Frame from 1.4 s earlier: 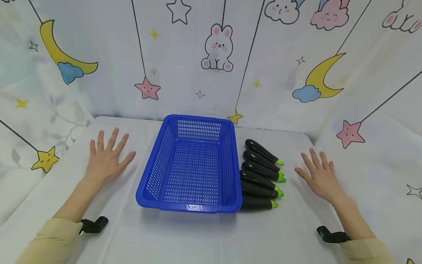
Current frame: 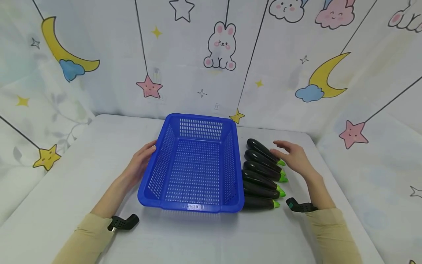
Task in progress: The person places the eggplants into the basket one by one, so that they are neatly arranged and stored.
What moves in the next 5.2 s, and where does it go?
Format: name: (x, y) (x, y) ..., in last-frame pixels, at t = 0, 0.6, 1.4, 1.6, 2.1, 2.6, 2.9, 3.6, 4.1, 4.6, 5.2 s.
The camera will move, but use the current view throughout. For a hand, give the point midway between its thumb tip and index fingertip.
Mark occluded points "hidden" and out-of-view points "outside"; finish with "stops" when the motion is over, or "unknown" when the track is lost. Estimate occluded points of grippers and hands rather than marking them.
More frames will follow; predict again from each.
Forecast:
dark eggplant with green stem: (264, 151) (264, 151) (264, 151) (263, 150) (265, 149) (264, 148) (264, 147) (264, 144) (264, 143) (263, 141) (261, 140)
left hand: (156, 144) (159, 151) stops
right hand: (275, 147) (268, 144) (266, 148) (266, 149) (269, 150) (268, 151) (269, 150) (270, 147) (269, 145) stops

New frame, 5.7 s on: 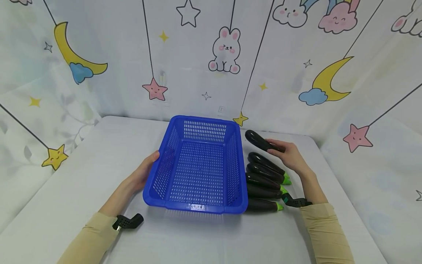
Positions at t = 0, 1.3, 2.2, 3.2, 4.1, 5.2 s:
dark eggplant with green stem: (263, 142) (254, 141) (244, 137) (225, 135) (215, 129) (194, 133)
right hand: (269, 146) (260, 144) (251, 140) (232, 137) (221, 129) (200, 133)

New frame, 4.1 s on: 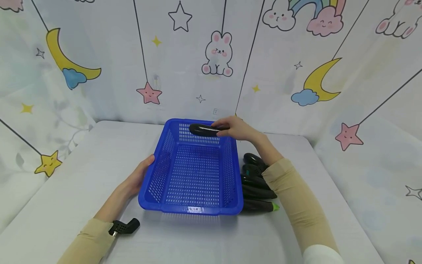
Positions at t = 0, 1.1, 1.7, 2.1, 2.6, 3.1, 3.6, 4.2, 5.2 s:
dark eggplant with green stem: (209, 131) (189, 136) (192, 141) (193, 146) (196, 146) (198, 145) stops
right hand: (215, 131) (194, 135) (196, 141) (198, 145) (201, 145) (204, 144) (204, 143) (203, 141) (215, 124)

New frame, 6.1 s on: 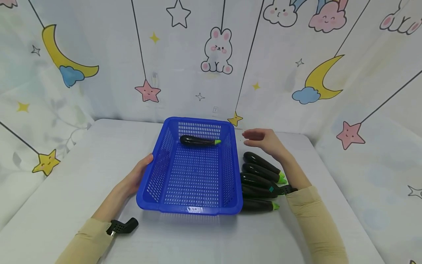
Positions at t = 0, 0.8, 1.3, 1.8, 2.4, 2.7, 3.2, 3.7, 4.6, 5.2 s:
dark eggplant with green stem: (262, 163) (262, 163) (263, 162) (262, 161) (261, 161) (261, 161) (260, 160) (260, 161) (262, 156) (258, 155)
right hand: (246, 137) (261, 153) (261, 159) (260, 160) (260, 160) (260, 160) (260, 160) (260, 160) (263, 155) (260, 154)

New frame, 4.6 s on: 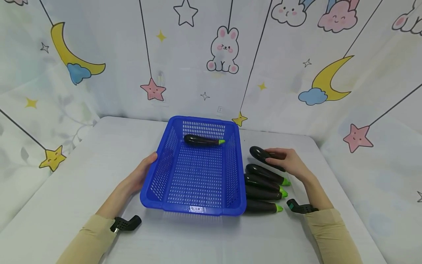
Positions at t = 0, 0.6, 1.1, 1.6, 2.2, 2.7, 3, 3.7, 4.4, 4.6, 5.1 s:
dark eggplant with green stem: (268, 158) (264, 156) (260, 156) (248, 151) (236, 146) (229, 143) (220, 135) (204, 134) (196, 138) (196, 140) (198, 144)
right hand: (268, 157) (265, 155) (262, 155) (249, 150) (235, 144) (226, 141) (218, 133) (200, 131) (191, 136) (191, 138) (195, 143)

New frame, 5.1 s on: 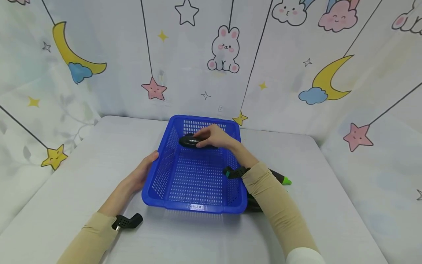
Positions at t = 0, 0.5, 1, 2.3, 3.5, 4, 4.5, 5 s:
dark eggplant with green stem: (199, 143) (202, 148) stops
right hand: (196, 142) (199, 147) (201, 150) (202, 148) (203, 146) (202, 145) (204, 130) (220, 128)

